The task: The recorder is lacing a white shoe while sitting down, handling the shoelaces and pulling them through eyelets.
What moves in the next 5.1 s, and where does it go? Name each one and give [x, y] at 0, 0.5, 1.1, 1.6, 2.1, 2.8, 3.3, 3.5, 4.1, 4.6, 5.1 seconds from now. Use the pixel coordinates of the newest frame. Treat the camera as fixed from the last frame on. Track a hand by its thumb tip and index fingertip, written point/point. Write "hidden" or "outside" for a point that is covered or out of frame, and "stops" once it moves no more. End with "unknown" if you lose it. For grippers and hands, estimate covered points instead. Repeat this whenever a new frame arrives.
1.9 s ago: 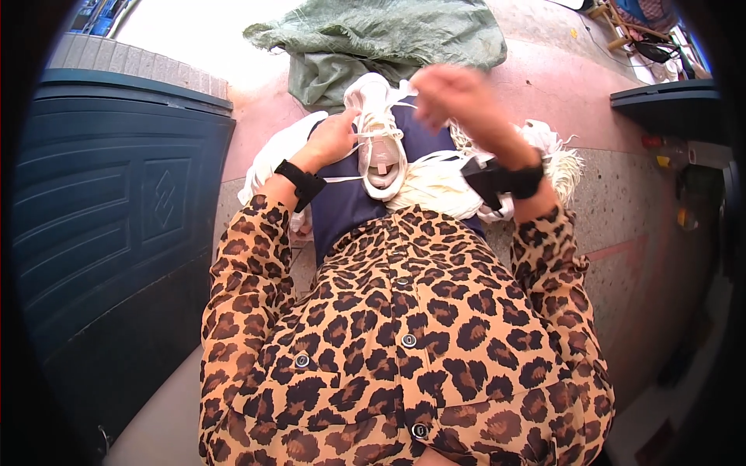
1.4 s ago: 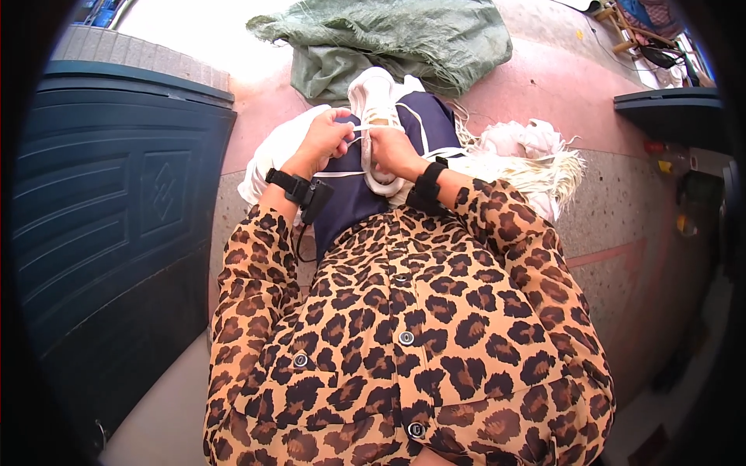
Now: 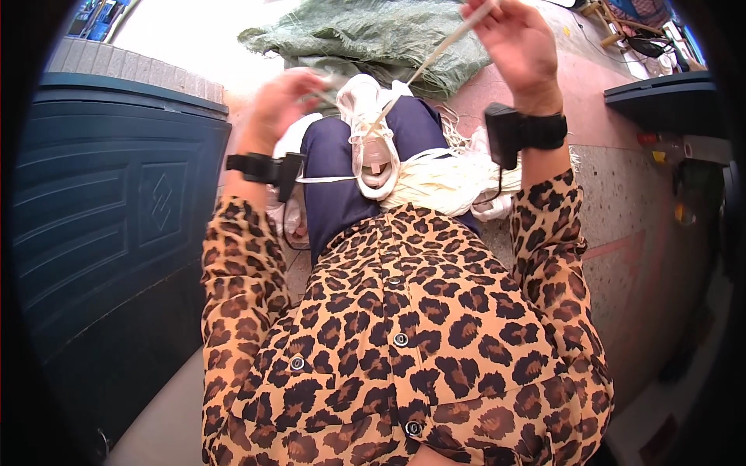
white shoe upper: hidden hidden hidden hidden hidden hidden hidden hidden [287, 154] [264, 153] [299, 156]
left hand: [303, 74]/[314, 79] [323, 138]/[325, 145] [344, 152]/[340, 157] [352, 151]/[349, 155] [352, 157]/[345, 159] [365, 156]/[363, 151] [373, 154]/[372, 152] [372, 98]/[369, 101] [286, 140]/[276, 140] [249, 196]/[243, 201] [254, 186]/[258, 182]
right hand: outside [409, 145]/[410, 148] [392, 147]/[393, 146] [394, 144]/[402, 143] [406, 141]/[404, 139] [400, 150]/[401, 150] [392, 144]/[394, 146] [379, 102]/[382, 103] [432, 115]/[434, 110] [348, 151]/[349, 141] [300, 177]/[290, 167]

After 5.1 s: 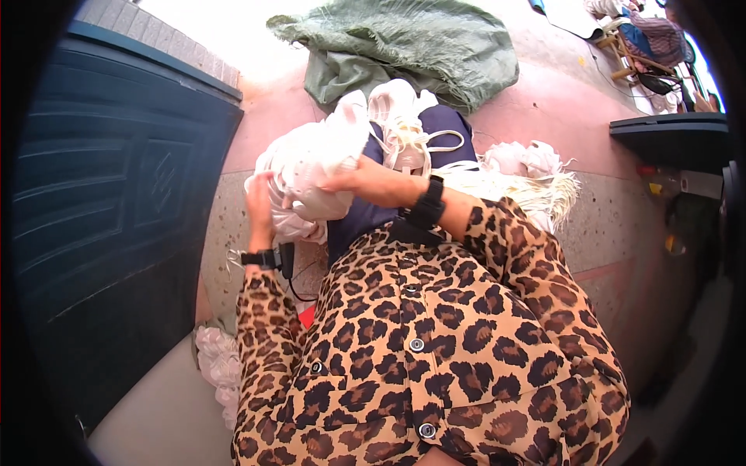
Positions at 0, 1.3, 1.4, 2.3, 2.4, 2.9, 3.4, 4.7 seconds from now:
white shoe upper: [317, 161] [377, 136] [385, 143] [388, 138] [387, 140] [387, 141] [390, 139] [376, 135]
white shoelace: hidden hidden hidden hidden hidden hidden [437, 171] [359, 150]
left hand: [267, 183]/[271, 181] [354, 177]/[353, 157] [363, 190]/[366, 167] [372, 159]/[364, 158] [372, 163]/[366, 161] [372, 164]/[366, 159] [428, 173]/[427, 163] [353, 132]/[352, 137]
right hand: [322, 182]/[311, 171] [396, 166]/[393, 168] [399, 165]/[394, 169] [411, 162]/[416, 156] [413, 166]/[416, 161] [411, 164]/[410, 161] [452, 169]/[449, 167] [371, 160]/[376, 166]

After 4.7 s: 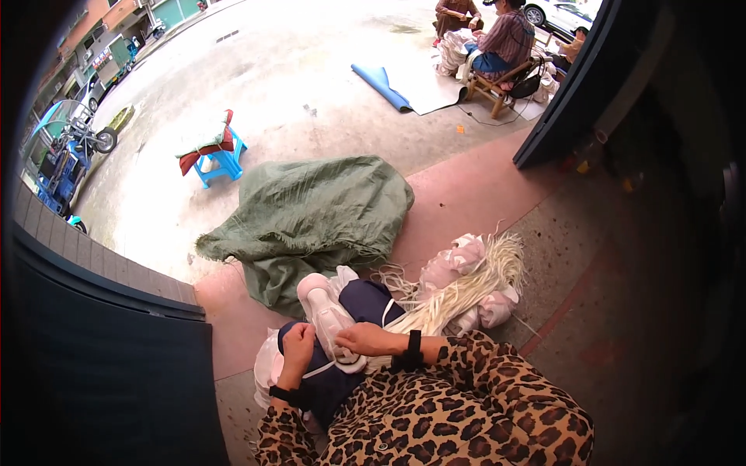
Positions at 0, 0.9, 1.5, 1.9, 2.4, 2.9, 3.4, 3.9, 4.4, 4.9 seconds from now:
white shoelace: [324, 338] [334, 305] [329, 307] [328, 307] [323, 309] [321, 309] [320, 319] [323, 310] stops
left hand: [313, 327]/[314, 330] [327, 310]/[316, 310] [327, 308]/[316, 310] [325, 308]/[314, 310] [321, 313]/[313, 308] [292, 311]/[292, 315] [108, 418]/[105, 408] [314, 329]/[315, 327] [307, 319]/[305, 319] [311, 312]/[307, 317]
right hand: [336, 343]/[342, 343] [341, 301]/[342, 300] [335, 304]/[337, 302] [333, 303]/[336, 301] [329, 304]/[325, 301] [336, 305]/[332, 294] [560, 177]/[565, 184] [348, 310]/[345, 310] [340, 302]/[341, 302] [335, 305]/[338, 303]

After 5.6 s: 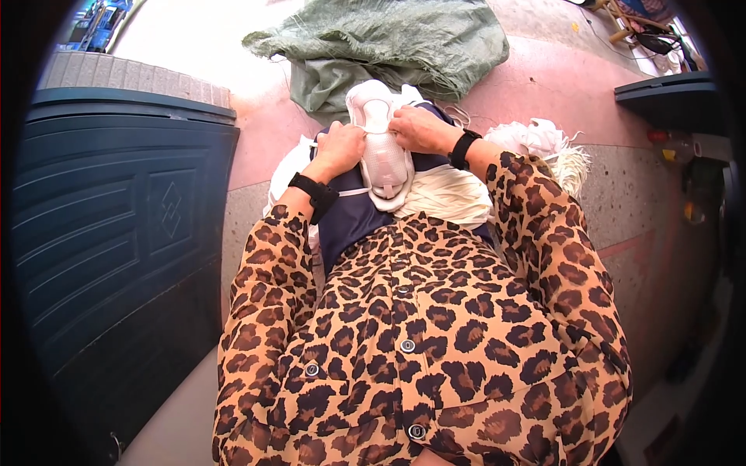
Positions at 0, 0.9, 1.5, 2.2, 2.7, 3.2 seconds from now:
white shoelace: [377, 132] [364, 125] [366, 128] [387, 130] [384, 131] [410, 81]
left hand: [359, 144]/[358, 141] [362, 136]/[358, 135] [365, 138]/[365, 136] [383, 137]/[382, 138] [369, 122]/[358, 119] [361, 123]/[361, 120]
right hand: [401, 135]/[395, 130] [371, 134]/[377, 129] [375, 138]/[376, 137] [392, 128]/[382, 129] [389, 120]/[381, 121] outside

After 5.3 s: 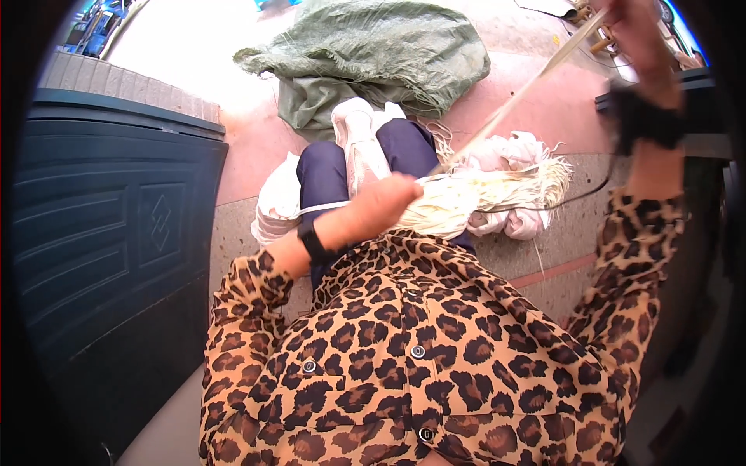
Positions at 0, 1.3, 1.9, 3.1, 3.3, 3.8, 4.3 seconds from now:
white shoe upper: [362, 149] [363, 163] stops
white shoelace: [490, 126] [375, 164] [373, 167] [366, 136] [352, 147] stops
left hand: [402, 199]/[412, 193] [363, 129]/[364, 130] [376, 137]/[366, 135] [131, 154]/[130, 164] [116, 209]/[120, 209] [342, 163]/[344, 164] [338, 155]/[336, 156]

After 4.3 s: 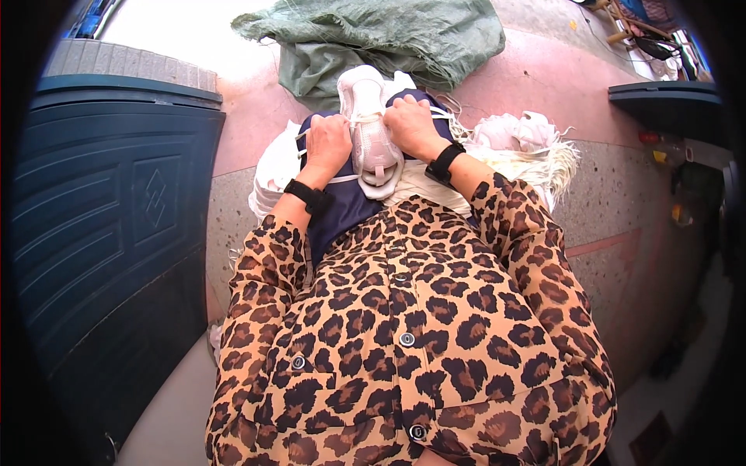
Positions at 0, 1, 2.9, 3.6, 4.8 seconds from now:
left hand: [347, 124]/[344, 125] [351, 139]/[344, 132] [347, 117]/[348, 106] [349, 118]/[344, 98] [344, 120]/[342, 115]
right hand: [395, 125]/[394, 125] [389, 130]/[397, 127] [426, 84]/[420, 95] [361, 130]/[358, 131] [389, 151]/[394, 150]

